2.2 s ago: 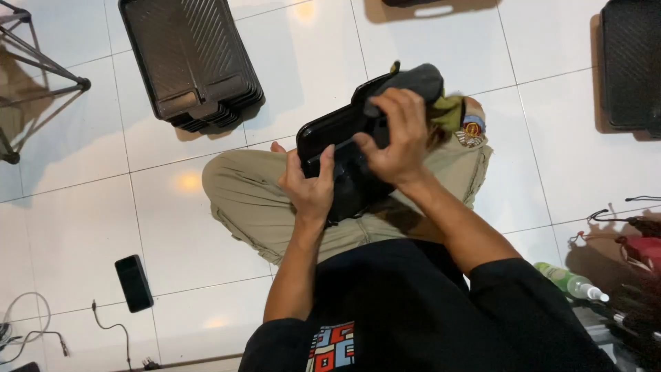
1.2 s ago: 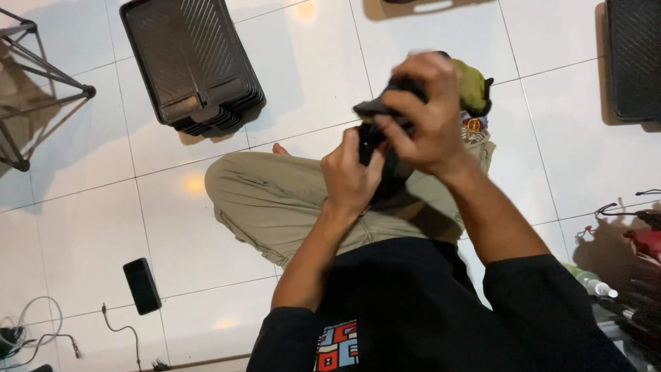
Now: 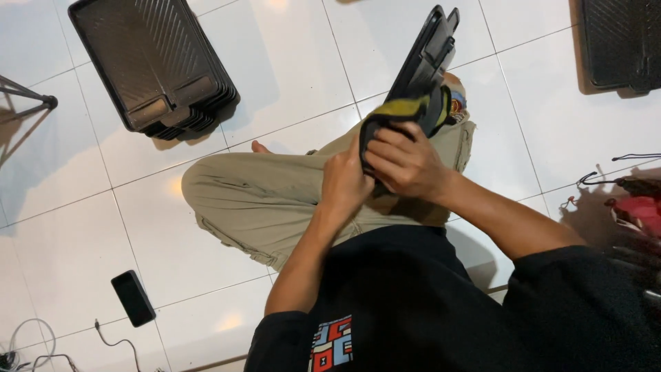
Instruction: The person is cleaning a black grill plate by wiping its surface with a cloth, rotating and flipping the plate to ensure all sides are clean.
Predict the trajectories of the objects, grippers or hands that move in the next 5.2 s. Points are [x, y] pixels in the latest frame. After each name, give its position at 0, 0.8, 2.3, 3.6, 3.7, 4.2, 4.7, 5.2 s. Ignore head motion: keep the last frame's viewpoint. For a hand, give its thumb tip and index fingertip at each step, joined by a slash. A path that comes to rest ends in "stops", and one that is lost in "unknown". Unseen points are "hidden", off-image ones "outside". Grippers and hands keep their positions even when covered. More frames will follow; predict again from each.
black ridged grill plate: [409, 93] [403, 96] [376, 117] [364, 125] [370, 124] [362, 126] [363, 119] [366, 119]
gray and yellow-green cloth: [405, 116] [400, 91] [401, 92] [395, 112] [402, 108] [395, 112] [386, 117] [386, 126]
left hand: [373, 160]/[366, 145] [374, 155]/[361, 152] [353, 177]/[347, 180] [333, 183]/[325, 189] [334, 185]/[326, 193] [332, 118]/[322, 114] [334, 120]/[325, 116] [337, 124]/[328, 120]
right hand: [366, 164]/[362, 155] [369, 138]/[371, 119] [363, 116]/[374, 72] [393, 81]/[404, 48] [407, 53]/[423, 6] [396, 65]/[400, 37] [376, 68]/[386, 66] [381, 90]/[391, 92]

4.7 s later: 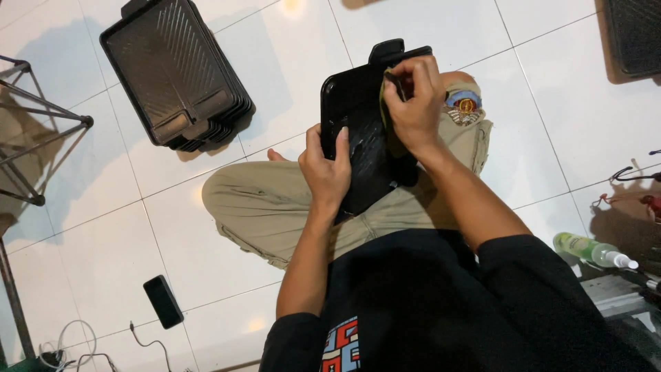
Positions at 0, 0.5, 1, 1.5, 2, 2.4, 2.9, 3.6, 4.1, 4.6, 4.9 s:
black ridged grill plate: [372, 129] [375, 129] [369, 134] [369, 134] [374, 138] [369, 141] [367, 142] [359, 134] [360, 132] [360, 135] [355, 131]
gray and yellow-green cloth: [396, 126] [397, 134] [397, 137] [404, 116] [413, 127] [414, 134] [410, 120] [405, 147] [412, 146] [409, 153] [407, 153]
left hand: [343, 132]/[334, 128] [346, 135]/[338, 132] [341, 136]/[330, 134] [341, 145]/[331, 141] [345, 146]/[333, 143] [341, 146]/[329, 143] [326, 157]/[318, 157] [306, 141]/[314, 135] [313, 128]/[319, 126] [311, 131]/[315, 133] [305, 130]/[310, 133]
right hand: [384, 78]/[394, 76] [390, 99]/[400, 100] [390, 99]/[398, 95] [373, 95]/[366, 79] [354, 106]/[339, 102] [344, 106]/[330, 99] [423, 63]/[416, 49] [339, 139]/[329, 137] [357, 130]/[352, 127] [360, 143]/[355, 139] [353, 172]/[348, 164]

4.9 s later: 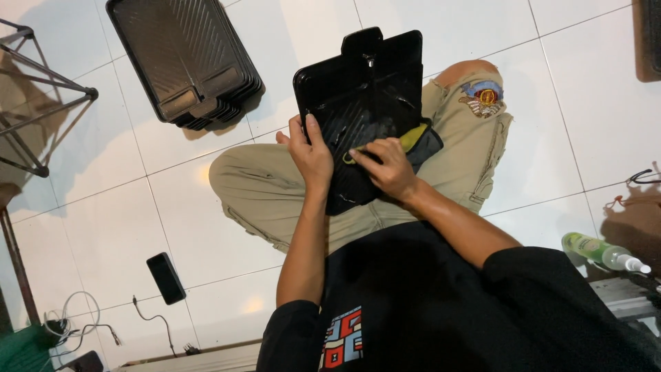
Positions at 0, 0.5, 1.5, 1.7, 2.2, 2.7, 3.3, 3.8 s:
black ridged grill plate: [362, 119] [364, 113] [368, 115] [366, 113] [367, 109] [371, 111] [382, 109] [380, 115]
gray and yellow-green cloth: [415, 143] [415, 137] [412, 145] [414, 139] [401, 149] [410, 150] [398, 144] [401, 127]
left hand: [310, 117]/[314, 120] [326, 103]/[321, 97] [334, 88]/[330, 86] [331, 82]/[328, 82] [333, 77]/[328, 77] [336, 81]/[331, 81] [339, 86]/[350, 81] [340, 99]/[345, 81]
right hand: [358, 162]/[353, 153] [350, 133]/[352, 128] [378, 114]/[369, 99] [362, 143]/[350, 121] [345, 177]/[334, 166] [363, 178]/[348, 166] [394, 113]/[404, 90] [389, 72]/[375, 71]

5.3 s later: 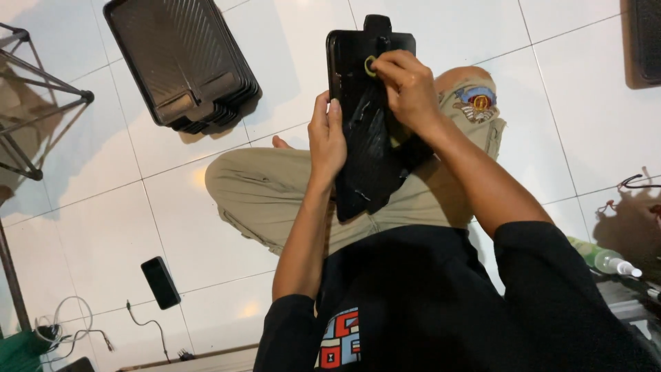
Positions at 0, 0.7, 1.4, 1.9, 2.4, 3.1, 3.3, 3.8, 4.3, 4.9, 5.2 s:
black ridged grill plate: [372, 122] [373, 118] [377, 114] [372, 111] [370, 106] [374, 101] [378, 102] [355, 115] [304, 96] [280, 92] [281, 86]
gray and yellow-green cloth: [401, 126] [396, 125] [387, 121] [404, 115] [395, 129] [395, 125] [387, 150] [401, 129] [390, 92] [404, 128] [392, 153]
left hand: [333, 105]/[339, 92] [335, 100]/[340, 89] [338, 98]/[345, 87] [327, 95]/[337, 90] [297, 97]/[329, 73] [302, 89]/[341, 60] [357, 101]/[350, 79] [329, 112]/[332, 114] [250, 125]/[257, 115] [222, 152]/[231, 130] [228, 156]/[237, 131]
right hand: [384, 73]/[371, 64] [369, 99]/[370, 89] [356, 122]/[363, 109] [397, 91]/[398, 77] [347, 188]/[344, 147] [336, 156]/[339, 115] [341, 210]/[331, 189] [354, 168]/[356, 130] [360, 156]/[339, 152] [429, 86]/[401, 87] [400, 103]/[391, 122]

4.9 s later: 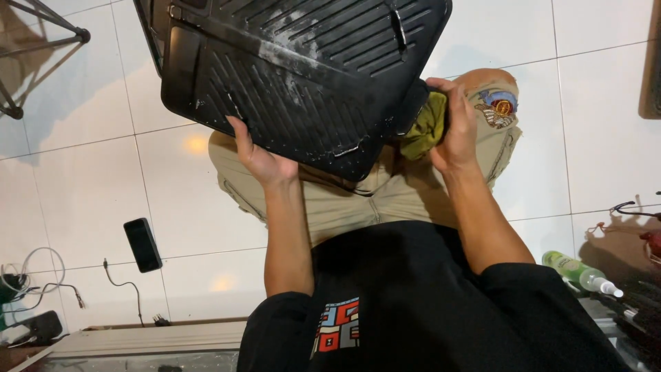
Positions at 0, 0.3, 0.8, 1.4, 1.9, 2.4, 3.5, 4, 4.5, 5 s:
black ridged grill plate: [305, 64] [308, 58] [383, 101] [370, 139] [359, 139] [368, 132] [367, 131] [364, 129] [363, 128] [362, 124]
gray and yellow-green cloth: [426, 124] [413, 148] [485, 16] [482, 10] [439, 90] [471, 83] [464, 84] [418, 122] [414, 125] [414, 141]
left hand: [232, 119]/[244, 97] [237, 125]/[249, 100] [259, 156]/[255, 170] [324, 103]/[319, 93] [326, 102]/[313, 107] [318, 104]/[309, 104] [316, 96]/[310, 97] stops
right hand: [462, 84]/[430, 81] [431, 97]/[417, 116] [453, 36]/[474, 59] outside [390, 139]/[376, 84] [465, 76]/[469, 50] [454, 82]/[469, 65] [381, 147]/[380, 105] [389, 151]/[385, 98] [378, 169]/[379, 120]

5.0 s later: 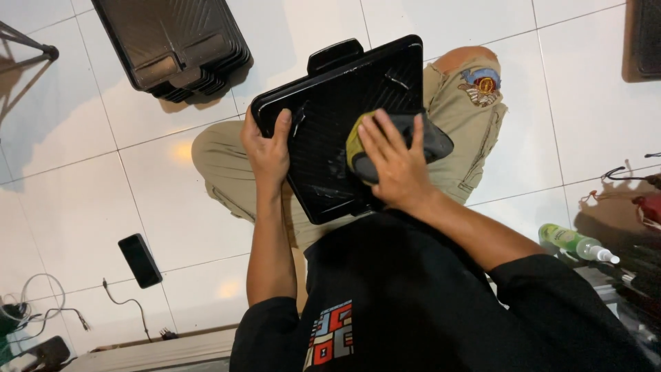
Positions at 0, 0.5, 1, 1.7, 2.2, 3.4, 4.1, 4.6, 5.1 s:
gray and yellow-green cloth: [398, 145] [399, 131] [401, 145] [406, 131] [398, 149] [392, 139] [397, 126] [392, 128] [396, 133]
right hand: [364, 175]/[361, 127] [373, 138]/[383, 92] [373, 180]/[369, 122] [393, 153]/[390, 104] [347, 173]/[367, 125] [353, 153]/[357, 117] [324, 144]/[322, 95] [330, 157]/[327, 111] [344, 160]/[343, 119]

